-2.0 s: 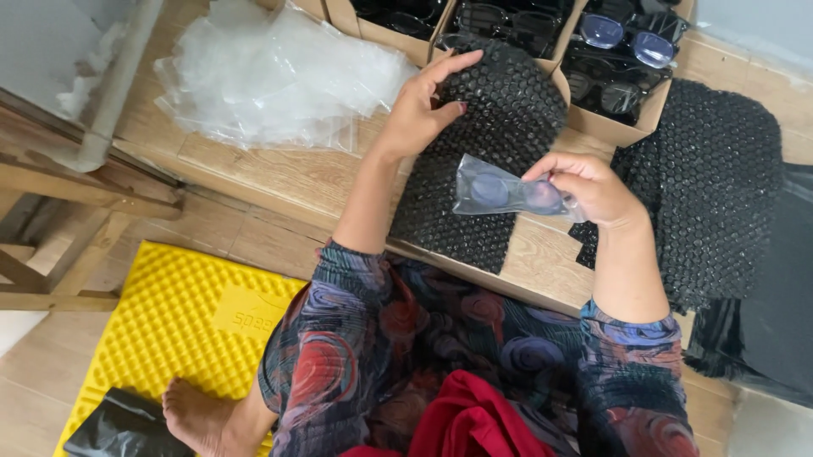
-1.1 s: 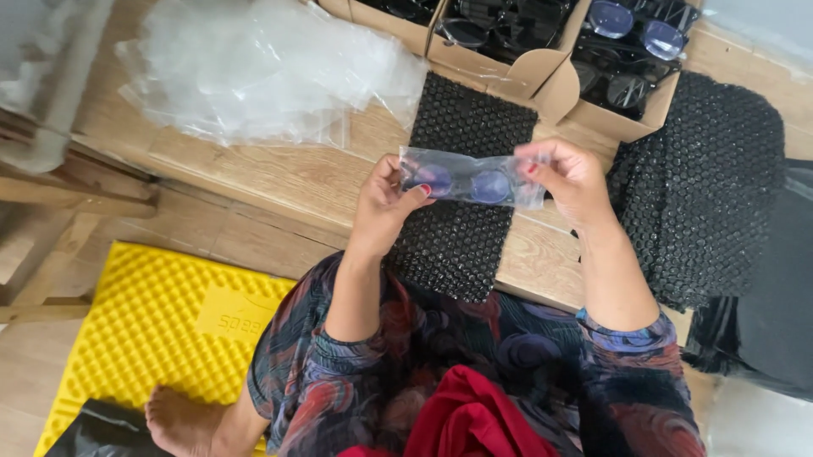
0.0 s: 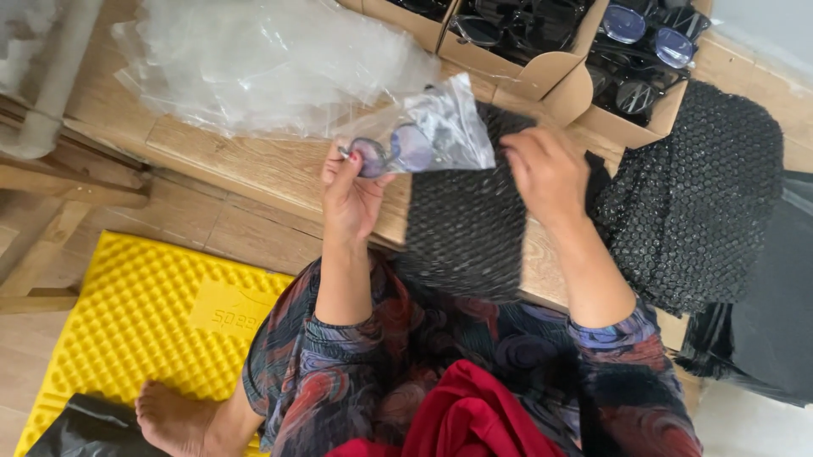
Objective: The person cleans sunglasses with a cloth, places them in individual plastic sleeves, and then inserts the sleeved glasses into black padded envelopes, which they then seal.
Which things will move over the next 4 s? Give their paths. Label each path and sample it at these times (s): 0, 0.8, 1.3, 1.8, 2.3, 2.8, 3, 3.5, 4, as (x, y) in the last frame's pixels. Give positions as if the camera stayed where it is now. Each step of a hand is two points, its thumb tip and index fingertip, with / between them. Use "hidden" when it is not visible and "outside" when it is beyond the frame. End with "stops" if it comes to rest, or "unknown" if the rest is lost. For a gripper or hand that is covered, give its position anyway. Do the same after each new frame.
glasses in clear plastic sleeve: (409, 142) (480, 171) (474, 152) (482, 165) (465, 144) (481, 165) (489, 172) (479, 165) (488, 175)
black bubble wrap sheet: (467, 203) (466, 236) (466, 236) (471, 147) (480, 135) stops
left hand: (356, 151)/(354, 149) (438, 170)/(431, 169) (427, 161)/(426, 156) (421, 179)/(420, 163) (417, 160)/(411, 162) (436, 170)/(431, 167) (447, 177)/(450, 170) (439, 173)/(442, 164) (434, 167)/(426, 135)
right hand: (512, 145)/(509, 137) (556, 149)/(544, 149) (507, 196)/(516, 176) (536, 63)/(542, 63) (584, 27)/(586, 7) (565, 125)/(544, 147) (585, 128)/(557, 150) (572, 131)/(577, 119) (536, 168)/(533, 159)

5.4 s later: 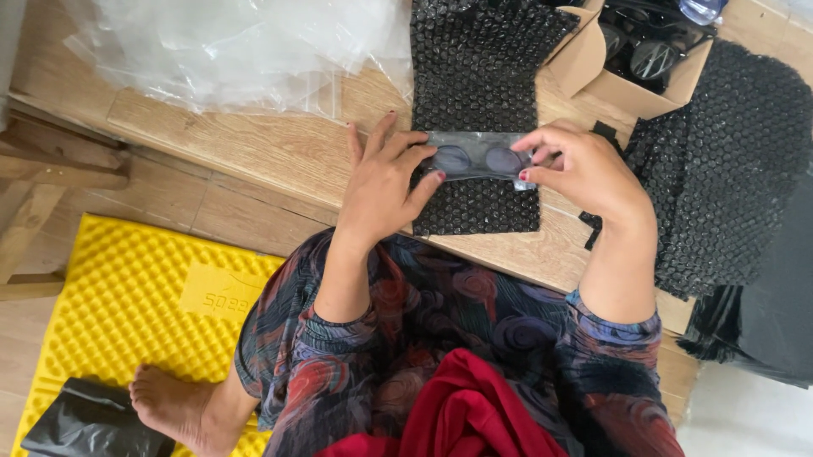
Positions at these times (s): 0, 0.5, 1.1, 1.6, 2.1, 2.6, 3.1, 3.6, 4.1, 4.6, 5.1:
glasses in clear plastic sleeve: (479, 156) (480, 157) (479, 155) (478, 155) (479, 152) (464, 140) hidden hidden hidden hidden hidden
black bubble wrap sheet: (478, 112) (478, 112) (478, 112) (478, 112) (480, 105) (482, 88) (477, 94) (472, 92) (474, 104) (487, 109) (502, 141)
left hand: (439, 176)/(434, 154) (438, 174)/(435, 155) (439, 169)/(439, 164) (437, 164)/(437, 165) (429, 162)/(436, 161) (446, 193)/(426, 158) (429, 153)/(411, 158) (438, 149)/(424, 149) (426, 147)/(419, 132) (444, 173)/(438, 137) (446, 164)/(430, 120)
right hand: (525, 174)/(517, 148) (482, 229)/(494, 222) (497, 220)/(502, 208) (489, 213)/(498, 206) (477, 210)/(483, 205) (496, 147)/(490, 146) (498, 188)/(502, 132) (521, 141)/(527, 119) (510, 180)/(508, 152) (524, 163)/(521, 136) (532, 173)/(534, 153)

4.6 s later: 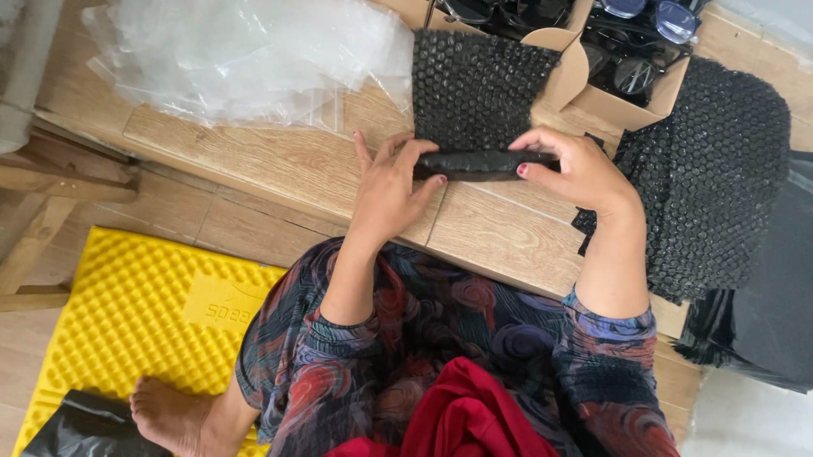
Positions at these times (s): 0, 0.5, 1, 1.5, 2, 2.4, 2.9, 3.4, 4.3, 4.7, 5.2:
black bubble wrap sheet: (480, 121) (495, 150) (494, 158) (511, 148) (493, 177) (502, 178) (518, 206) (504, 196) (500, 251) (636, 259) (533, 169)
left hand: (441, 182)/(434, 148) (442, 173)/(426, 132) (454, 168)/(424, 120) (451, 163)/(499, 181) (452, 162)/(482, 167) (450, 165)/(479, 168) (477, 201)/(483, 184) (459, 181)/(469, 163) (469, 211)/(479, 209) (586, 235)/(590, 206) (544, 179)/(528, 151)
right hand: (516, 171)/(513, 146) (524, 181)/(525, 163) (483, 219)/(479, 174) (506, 179)/(512, 138) (505, 209)/(499, 192) (508, 192)/(505, 187) (540, 159)/(526, 132) (538, 167)/(526, 162) (506, 295)/(528, 265) (612, 301)/(633, 277) (698, 296)/(727, 288)

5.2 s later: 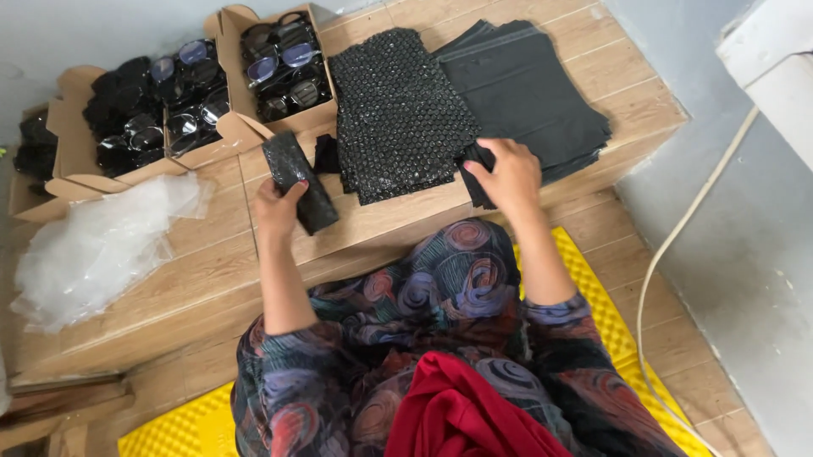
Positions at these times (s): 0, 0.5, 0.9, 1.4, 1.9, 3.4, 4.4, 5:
black plastic mailer envelope: (523, 102) (521, 100) (468, 165) (346, 247) (274, 209) (275, 189) (147, 223) (147, 223)
left hand: (313, 181)/(296, 174) (447, 166)/(447, 157) (432, 190)/(438, 165) (292, 250)/(298, 228) (180, 258)/(173, 249) (248, 234)/(240, 225) (267, 220)/(258, 205) (270, 212)/(266, 194)
right hand: (467, 163)/(475, 144) (526, 138)/(523, 125) (443, 200)/(443, 181) (327, 149)/(325, 146) (265, 110)/(268, 110) (304, 89)/(304, 101) (276, 172)/(283, 141) (279, 178)/(248, 118)

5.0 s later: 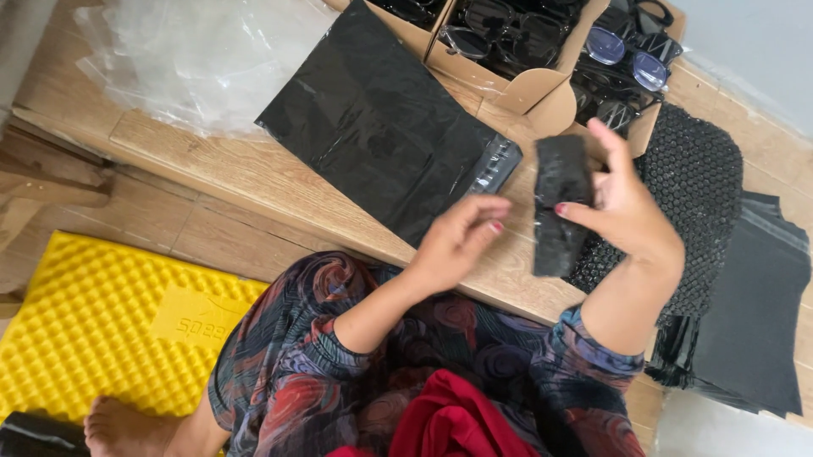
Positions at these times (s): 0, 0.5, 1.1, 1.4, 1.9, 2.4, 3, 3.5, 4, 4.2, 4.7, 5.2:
black bubble wrap sheet: (561, 206) (455, 179) (427, 196) (426, 195) (466, 215) (471, 205) (472, 195) (501, 193) (529, 149) (523, 160) (508, 226) (483, 232)
left hand: (499, 229)/(508, 205) (459, 189)/(453, 163) (439, 185)/(436, 155) (423, 200)/(437, 151) (420, 218)/(443, 164) (439, 191)/(444, 183) (440, 202)/(438, 176) (434, 197)/(439, 172) (444, 201)/(430, 186) (434, 194)/(429, 187) (419, 175)/(417, 189) (457, 207)/(461, 199)
right hand: (551, 213)/(583, 119) (480, 260)/(502, 152) (480, 239)/(466, 223) (467, 225)/(452, 210) (502, 211)/(498, 157) (494, 200)/(500, 177) (500, 185)/(512, 174) (520, 196)/(527, 173) (542, 156)/(547, 126) (534, 166)/(540, 128) (520, 219)/(511, 208) (474, 191)/(469, 175)

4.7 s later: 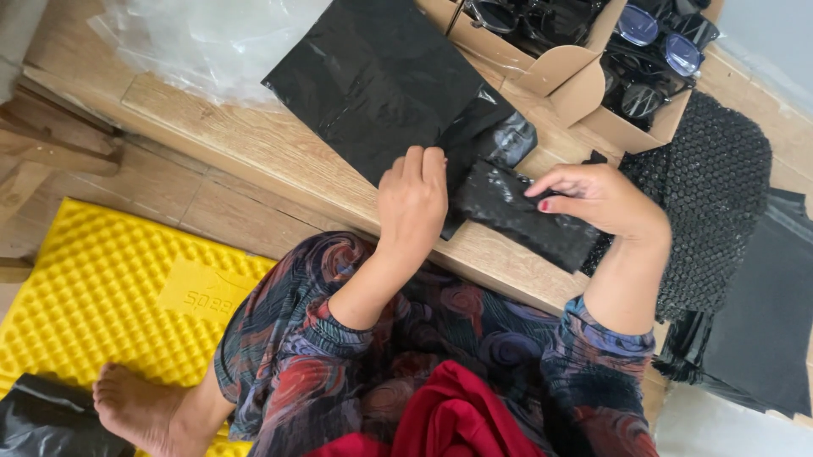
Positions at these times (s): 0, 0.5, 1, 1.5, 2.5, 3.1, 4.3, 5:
black bubble wrap sheet: (526, 213) (499, 218) hidden hidden hidden hidden hidden hidden
black plastic mailer envelope: (391, 95) (411, 106) (540, 70) (560, 80) (523, 174) (520, 211) (543, 167) (518, 151)
left hand: (438, 155)/(435, 170) (479, 189)/(483, 181) (502, 197)/(457, 172) (518, 222)/(506, 209) (392, 146)/(403, 131) (462, 221)/(467, 183) (477, 186)/(466, 132) (434, 160)/(431, 161)
right hand: (540, 206)/(531, 194) (493, 176)/(489, 159) (545, 148)/(563, 137) (551, 149)/(572, 127) (565, 191)/(565, 174) (596, 215)/(588, 196) (575, 199)/(568, 175) (595, 183)/(575, 203)

